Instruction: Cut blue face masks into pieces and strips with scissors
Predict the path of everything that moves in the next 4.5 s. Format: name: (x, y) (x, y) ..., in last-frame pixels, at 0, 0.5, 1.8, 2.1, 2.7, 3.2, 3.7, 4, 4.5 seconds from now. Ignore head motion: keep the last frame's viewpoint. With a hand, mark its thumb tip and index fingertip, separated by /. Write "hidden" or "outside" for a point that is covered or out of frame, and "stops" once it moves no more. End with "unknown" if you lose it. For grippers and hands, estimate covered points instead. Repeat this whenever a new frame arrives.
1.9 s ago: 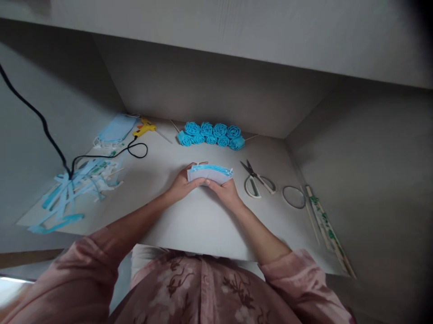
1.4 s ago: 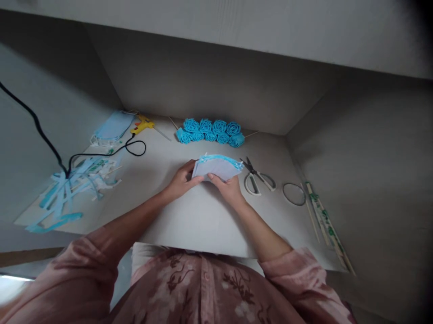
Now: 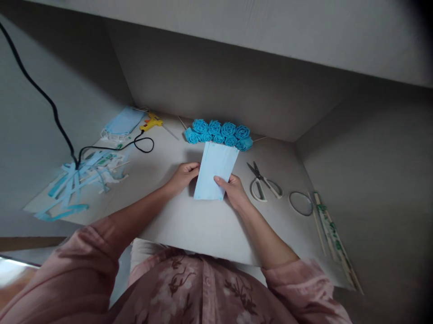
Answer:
left hand: (205, 168)/(205, 173) (208, 171)/(210, 171) (207, 177)/(208, 156) (207, 176)/(210, 159) (202, 172)/(205, 157) (201, 170)/(205, 167) (203, 178)/(204, 183) (206, 172)/(209, 169) (203, 169)/(200, 151)
right hand: (215, 177)/(214, 176) (215, 176)/(215, 175) (235, 165)/(239, 173) (237, 165)/(233, 173) (236, 165)/(232, 173) (205, 198)/(199, 198) (237, 164)/(235, 167) (235, 165)/(232, 172) (224, 175)/(225, 175)

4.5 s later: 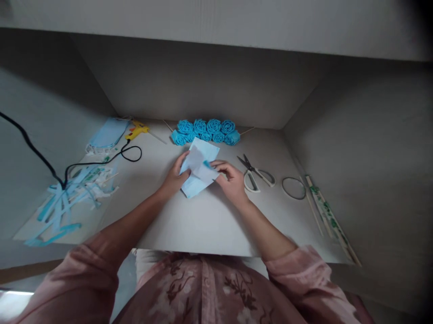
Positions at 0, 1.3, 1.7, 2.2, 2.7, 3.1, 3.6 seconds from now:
left hand: (192, 169)/(188, 152) (194, 171)/(193, 158) (193, 173)/(195, 163) (196, 178)/(193, 183) (194, 177)/(195, 180) (193, 172)/(189, 159) (196, 178)/(192, 181)
right hand: (211, 173)/(213, 173) (222, 162)/(224, 167) (202, 191)/(205, 190) (224, 159)/(223, 162) (222, 162)/(220, 166) (215, 171)/(215, 171) (227, 157)/(225, 155)

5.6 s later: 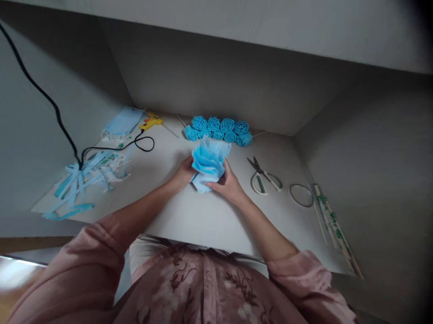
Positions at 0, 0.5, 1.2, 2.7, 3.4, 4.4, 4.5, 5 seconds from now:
stack of light blue mask pieces: (210, 164) (217, 166) (215, 167) (203, 160) (212, 169) (185, 148) (186, 150) (210, 169)
single light blue mask piece: hidden hidden hidden hidden hidden (224, 176) (213, 200) (213, 200)
left hand: (204, 165)/(205, 163) (210, 169)/(208, 161) (213, 175)/(210, 166) (207, 166)/(206, 162) (207, 164)/(210, 166) (177, 141)/(185, 141) (178, 143)/(187, 143) (206, 162)/(209, 168)
right hand: (208, 184)/(216, 156) (221, 168)/(222, 165) (229, 162)/(231, 157) (219, 171)/(222, 154) (220, 169)/(221, 162) (229, 165)/(226, 159) (225, 165)/(227, 156) (219, 169)/(224, 174)

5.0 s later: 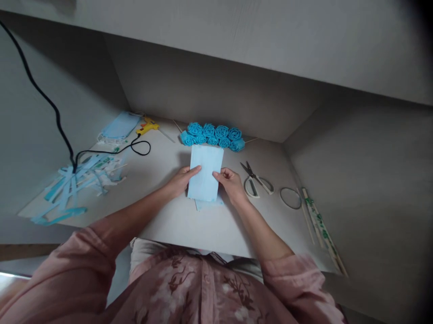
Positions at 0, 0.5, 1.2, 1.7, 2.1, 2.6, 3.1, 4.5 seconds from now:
stack of light blue mask pieces: (205, 173) (194, 162) (185, 154) (206, 175) (205, 174) (201, 172) (179, 150) (202, 171)
single light blue mask piece: hidden hidden hidden hidden hidden (209, 174) (249, 167) (208, 204)
left hand: (202, 166)/(204, 171) (184, 153)/(191, 155) (174, 146)/(182, 148) (199, 164)/(205, 169) (200, 163)/(203, 168) (198, 162)/(202, 167) (167, 142)/(175, 143) (194, 158)/(201, 161)

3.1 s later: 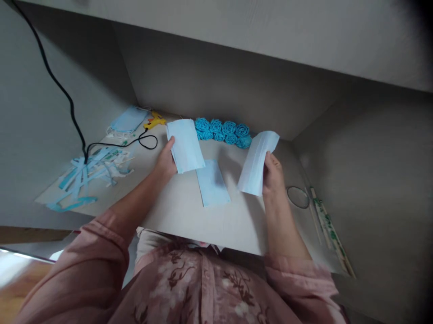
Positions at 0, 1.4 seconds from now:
stack of light blue mask pieces: (186, 145) (209, 166)
single light blue mask piece: (257, 163) (214, 199)
left hand: (174, 137)/(183, 137) (201, 153)/(208, 157)
right hand: (265, 152)/(258, 156) (225, 166)/(229, 176)

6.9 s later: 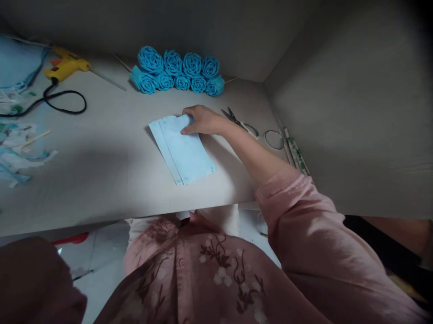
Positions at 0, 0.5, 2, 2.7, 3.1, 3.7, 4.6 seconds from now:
stack of light blue mask pieces: (181, 148) (190, 96) (186, 110) (193, 114) (185, 105) (182, 109) (176, 101)
right hand: (183, 135)/(181, 121) (203, 84)/(218, 18) (186, 127)/(186, 125) (187, 125)/(185, 120) (191, 118)/(187, 114) (187, 123)/(187, 121) (192, 117)/(195, 121)

